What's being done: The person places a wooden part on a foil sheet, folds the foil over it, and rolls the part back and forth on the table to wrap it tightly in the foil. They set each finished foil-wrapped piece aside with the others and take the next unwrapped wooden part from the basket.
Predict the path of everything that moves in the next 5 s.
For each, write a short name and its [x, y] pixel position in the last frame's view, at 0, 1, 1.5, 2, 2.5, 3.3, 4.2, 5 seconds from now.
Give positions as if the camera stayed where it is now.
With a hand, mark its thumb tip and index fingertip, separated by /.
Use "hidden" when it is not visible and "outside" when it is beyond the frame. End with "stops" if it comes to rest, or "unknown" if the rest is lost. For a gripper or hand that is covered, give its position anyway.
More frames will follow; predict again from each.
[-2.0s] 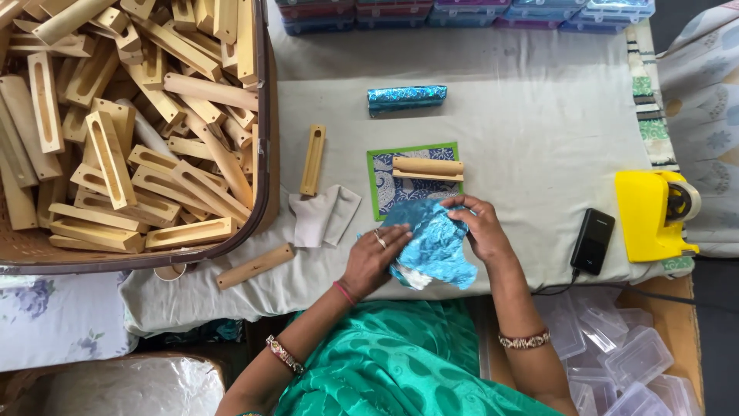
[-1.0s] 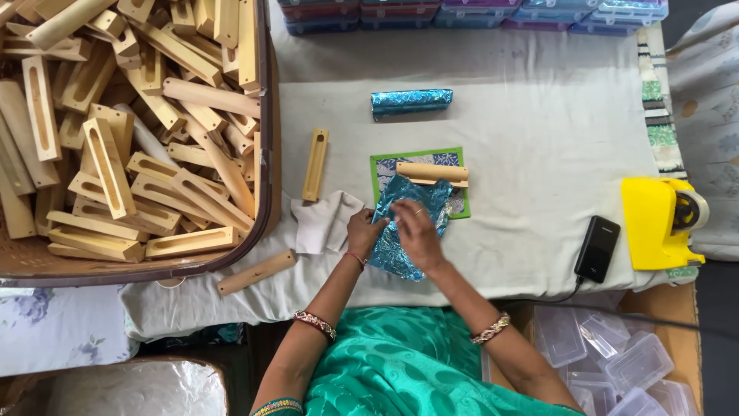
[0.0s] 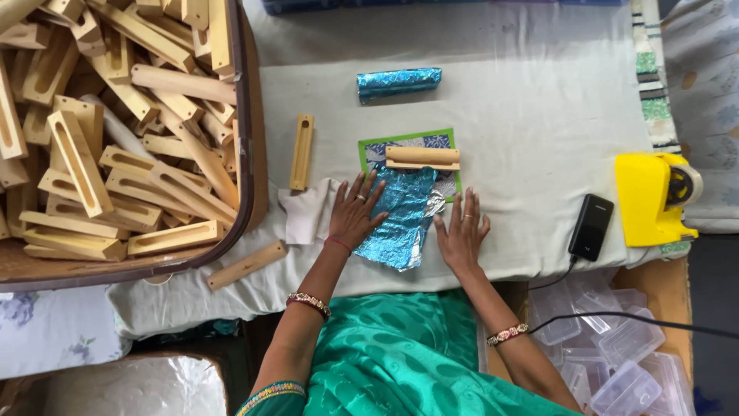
left hand: [387, 213]/[383, 181] [398, 216]/[390, 183] [377, 229]/[376, 200] [376, 207]/[385, 183] [377, 207]/[386, 185] [397, 223]/[395, 193] stops
right hand: [428, 219]/[452, 192] [432, 198]/[434, 182] [393, 222]/[397, 190] [389, 253]/[378, 231] [384, 256]/[374, 240] [408, 215]/[407, 195] [426, 169]/[424, 149] [435, 166]/[436, 141]

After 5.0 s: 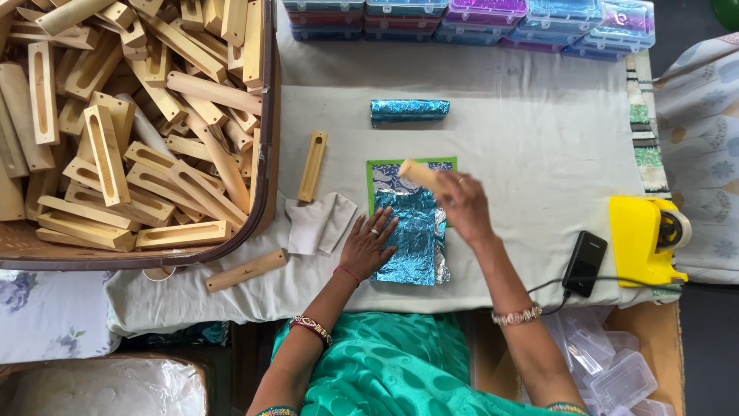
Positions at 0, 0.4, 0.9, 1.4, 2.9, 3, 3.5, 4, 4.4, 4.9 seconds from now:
pair of stacked wooden parts: [428, 179] [405, 210] [411, 208] [413, 211] [418, 213] [416, 211] [415, 212] [416, 212] [418, 210] hidden
left hand: [396, 247]/[396, 216] [395, 249]/[393, 218] [394, 257]/[392, 230] [396, 266]/[400, 239] [388, 216]/[380, 201] [387, 215]/[381, 202] [386, 216]/[379, 197] [386, 216]/[382, 206] [389, 217]/[386, 190] [379, 211]/[389, 199]
right hand: [436, 194]/[438, 171] [407, 222]/[403, 201] [414, 218]/[409, 197] [417, 219]/[410, 200] [440, 230]/[444, 203] [441, 226]/[442, 205] [439, 221]/[438, 201] [439, 218]/[441, 198] [442, 219]/[442, 198] [440, 207]/[441, 189]

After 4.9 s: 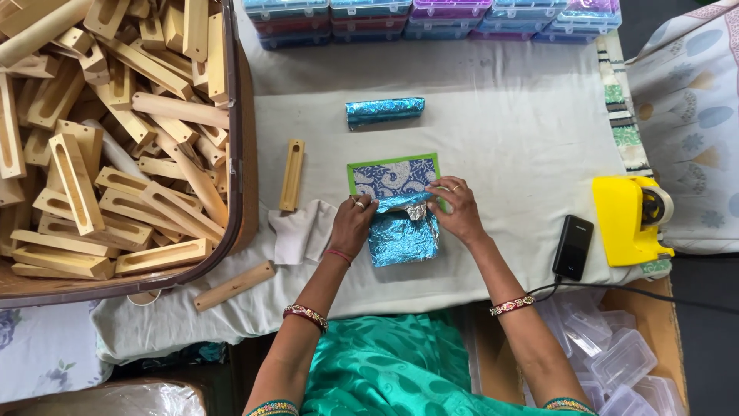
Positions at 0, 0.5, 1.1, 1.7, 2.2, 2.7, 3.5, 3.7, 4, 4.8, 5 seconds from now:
left hand: [367, 215]/[376, 202] [364, 227]/[377, 208] [386, 218]/[382, 208] [384, 222]/[381, 209] [382, 225]/[381, 210] [366, 223]/[366, 199] [385, 224]/[387, 209] [384, 224]/[387, 210] [379, 227]/[379, 206] stops
right hand: [428, 205]/[427, 187] [421, 215]/[422, 202] [422, 218]/[422, 206] [431, 217]/[431, 199] [432, 213]/[429, 190] [421, 226]/[423, 209] [419, 225]/[425, 208] [420, 226]/[422, 210] [419, 231]/[420, 214] [419, 224]/[420, 207] [433, 208]/[433, 193]

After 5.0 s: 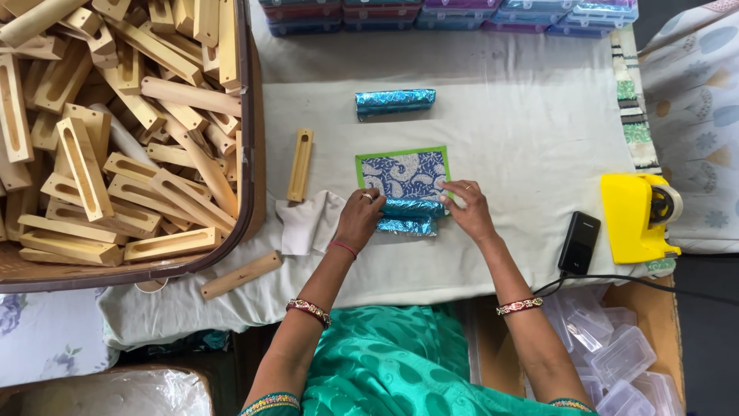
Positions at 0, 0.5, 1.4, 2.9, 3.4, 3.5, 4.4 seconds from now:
left hand: [381, 215]/[382, 203] [375, 215]/[382, 206] [379, 238]/[379, 224] stops
right hand: [438, 200]/[438, 184] [426, 217]/[425, 202] [428, 238]/[433, 217] [457, 231]/[458, 228] [439, 228]/[440, 222] [442, 226]/[441, 219] [440, 236]/[441, 230]

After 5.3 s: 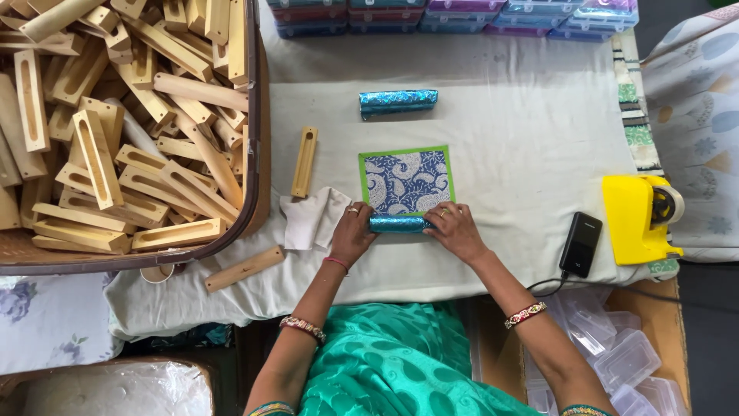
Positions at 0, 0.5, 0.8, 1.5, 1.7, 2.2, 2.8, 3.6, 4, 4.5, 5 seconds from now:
blue foil sheet: [400, 224] [398, 223] [398, 223] [399, 221] [397, 210] [390, 124] [389, 101] [396, 106] stops
left hand: [376, 232]/[371, 210] [383, 234]/[385, 214] [380, 234]/[383, 215] [380, 232]/[384, 211] [380, 221]/[383, 199] [372, 154]/[369, 125] [374, 149]/[371, 127] [367, 177]/[365, 158] [297, 234]/[297, 242] [312, 227]/[300, 212] [301, 169]/[289, 153]
right hand: [424, 233]/[425, 216] [399, 240]/[406, 208] [412, 235]/[412, 211] [418, 231]/[412, 207] [418, 221]/[413, 197] [413, 135]/[406, 113] [408, 114]/[408, 94] [414, 137]/[422, 117] [428, 196]/[433, 179] stops

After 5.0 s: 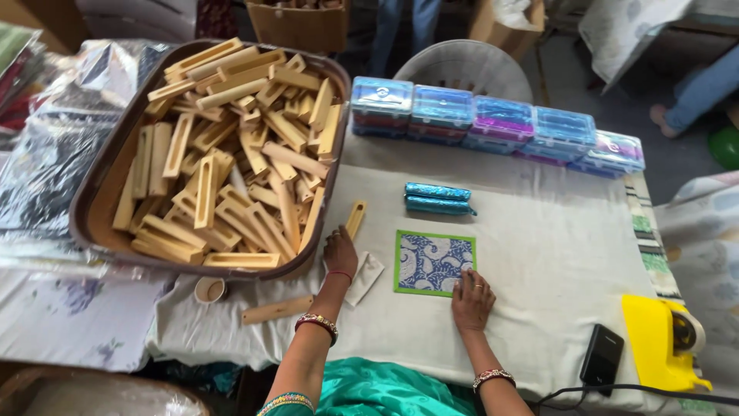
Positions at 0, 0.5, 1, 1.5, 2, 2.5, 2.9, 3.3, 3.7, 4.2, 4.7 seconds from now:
slotted wooden part: [352, 224] [426, 266] [423, 266] [419, 265] [484, 268] [486, 272] [486, 272] [477, 289] [461, 274] [418, 267] [418, 265]
left hand: [346, 240]/[339, 225] [403, 270]/[412, 259] [395, 293]/[381, 259] [395, 295]/[388, 260] [393, 293]/[391, 261] [391, 292]/[390, 263] [392, 293]/[392, 263] [392, 293]/[394, 266] [392, 293]/[391, 260] stops
right hand: [457, 284]/[464, 270] [457, 280]/[464, 268] [463, 276]/[469, 266] [422, 278]/[422, 254] [476, 277]/[493, 263] [416, 277]/[423, 261] [484, 281]/[496, 273] [475, 295]/[484, 282] [454, 283]/[465, 268] [417, 279]/[418, 259] [418, 278]/[417, 258]

